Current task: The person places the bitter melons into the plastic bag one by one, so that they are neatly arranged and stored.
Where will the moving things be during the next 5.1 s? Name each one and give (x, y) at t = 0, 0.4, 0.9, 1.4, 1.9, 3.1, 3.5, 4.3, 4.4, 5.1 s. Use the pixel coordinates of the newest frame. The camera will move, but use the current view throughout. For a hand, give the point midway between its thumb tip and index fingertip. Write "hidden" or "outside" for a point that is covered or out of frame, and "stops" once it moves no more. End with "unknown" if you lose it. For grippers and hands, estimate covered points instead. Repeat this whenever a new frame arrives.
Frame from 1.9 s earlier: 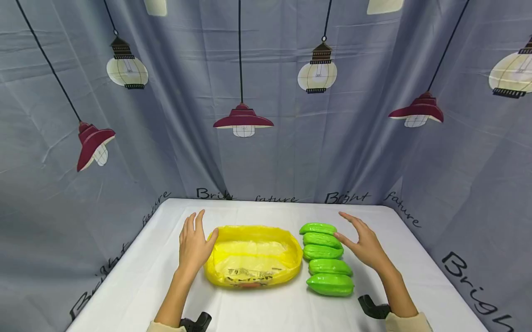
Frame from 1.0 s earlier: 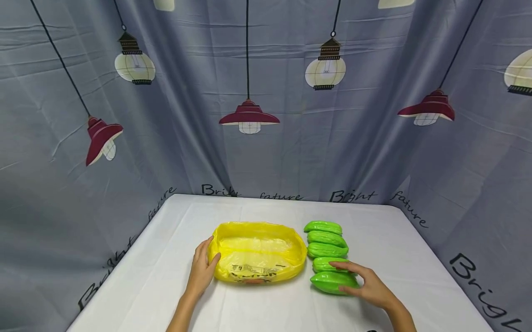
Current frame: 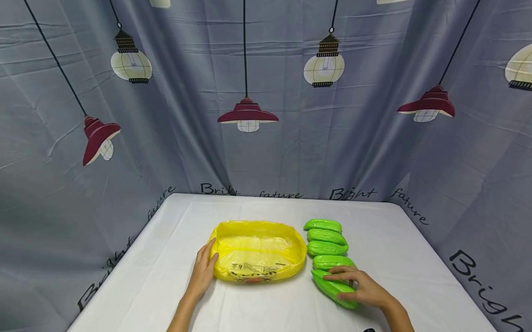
green bitter melon: (335, 289) (335, 291) (335, 292) (333, 280) (307, 236) (231, 246) (227, 249) stops
right hand: (335, 288) (334, 289) (334, 288) (334, 276) (311, 235) (233, 240) (229, 242) (227, 246) (227, 246) (240, 241)

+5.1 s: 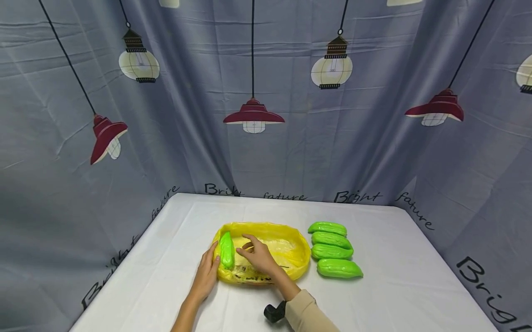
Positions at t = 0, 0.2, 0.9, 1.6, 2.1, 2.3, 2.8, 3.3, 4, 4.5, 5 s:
green bitter melon: (339, 268) (339, 268) (339, 268) (339, 268) (338, 270) (338, 271) (338, 275) (339, 282) (339, 282) (339, 281) (330, 275)
right hand: (244, 242) (261, 237) (337, 246) (341, 262) (338, 269) (337, 271) (336, 276) (335, 279) (337, 277) (341, 279) (335, 273)

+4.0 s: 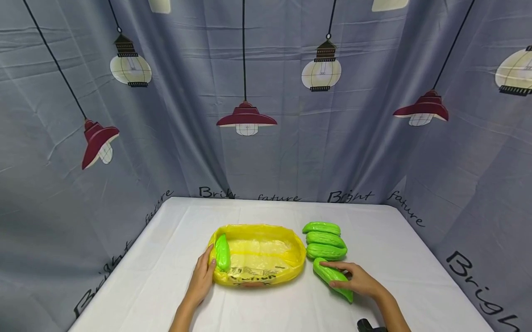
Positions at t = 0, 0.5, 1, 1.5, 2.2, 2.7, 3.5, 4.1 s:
green bitter melon: (333, 279) (333, 278) (324, 273) (294, 248) (244, 233) (237, 251) stops
right hand: (331, 275) (335, 276) (329, 271) (299, 249) (248, 233) (238, 248) (237, 251) (245, 244)

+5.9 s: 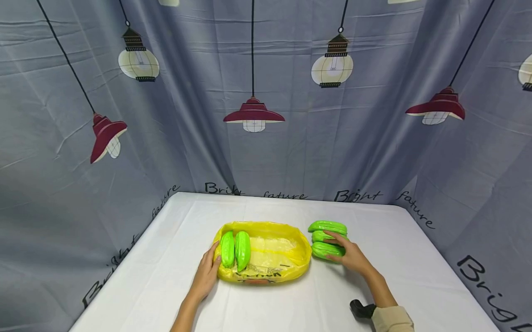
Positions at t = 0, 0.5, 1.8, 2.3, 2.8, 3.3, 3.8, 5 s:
green bitter melon: (330, 252) (331, 254) (328, 266) (330, 266) (316, 241) (291, 232) (266, 243) (256, 252)
right hand: (330, 245) (331, 255) (330, 265) (332, 264) (320, 242) (293, 234) (267, 242) (257, 250)

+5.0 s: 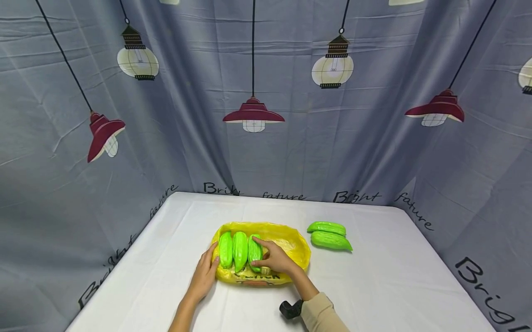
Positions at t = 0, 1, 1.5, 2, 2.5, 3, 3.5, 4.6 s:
green bitter melon: (331, 241) (331, 241) (331, 241) (331, 241) (328, 239) (329, 241) (328, 248) (325, 254)
right hand: (256, 251) (265, 245) (290, 235) (323, 230) (329, 235) (329, 241) (329, 246) (330, 251)

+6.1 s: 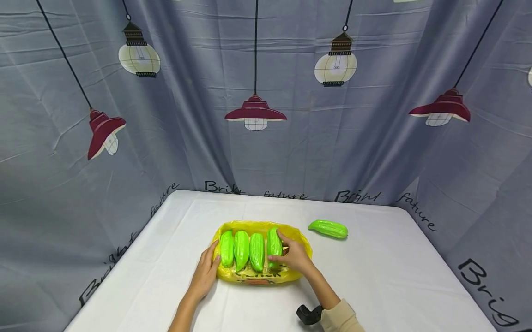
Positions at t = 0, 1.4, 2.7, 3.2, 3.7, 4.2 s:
right hand: (278, 245) (274, 249) (278, 248) (277, 247) (287, 235) (325, 208)

